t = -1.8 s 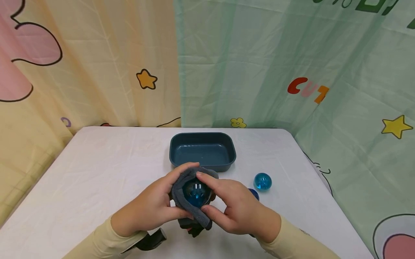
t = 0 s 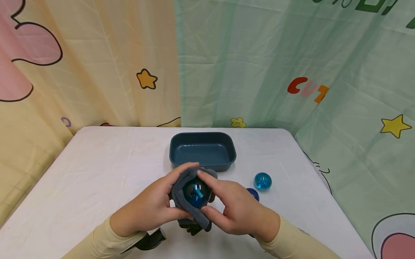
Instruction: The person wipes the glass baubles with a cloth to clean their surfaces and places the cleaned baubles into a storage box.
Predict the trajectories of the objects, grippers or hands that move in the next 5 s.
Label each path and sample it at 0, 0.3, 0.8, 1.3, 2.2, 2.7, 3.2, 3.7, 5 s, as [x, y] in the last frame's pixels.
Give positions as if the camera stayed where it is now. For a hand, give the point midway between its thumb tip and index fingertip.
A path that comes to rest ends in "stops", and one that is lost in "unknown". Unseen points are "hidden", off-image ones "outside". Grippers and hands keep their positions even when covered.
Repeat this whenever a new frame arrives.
dark gray cleaning cloth: [183, 200] [183, 201] [183, 200] [185, 201] [183, 199] [182, 192] [163, 188] [156, 188] [158, 190]
teal glass bauble: [196, 192] [198, 193] [198, 193] [199, 192] [197, 190] [198, 185] [202, 144] [189, 146] [180, 160]
left hand: [196, 189] [198, 191] [196, 190] [198, 190] [196, 188] [190, 183] [164, 179] [157, 180] [161, 182]
right hand: [198, 191] [198, 194] [198, 190] [199, 194] [198, 191] [200, 184] [205, 146] [190, 149] [188, 151]

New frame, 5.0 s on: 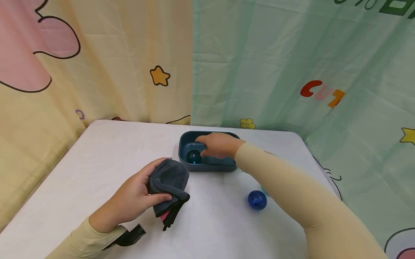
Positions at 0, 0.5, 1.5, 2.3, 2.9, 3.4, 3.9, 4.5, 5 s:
dark gray cleaning cloth: [169, 186] [171, 187] [176, 187] [182, 186] [185, 195] [186, 198] [184, 193] [188, 199] [186, 195]
dark blue glass bauble: [257, 200] [257, 200] [259, 203] [227, 185] [203, 192] [201, 194] [198, 189] [203, 196] [201, 192]
left hand: [171, 179] [173, 180] [178, 180] [184, 179] [194, 187] [197, 189] [194, 185] [198, 189] [195, 185]
right hand: [197, 150] [246, 194] [256, 209] [216, 187] [197, 191] [199, 191] [197, 186] [199, 193] [197, 188]

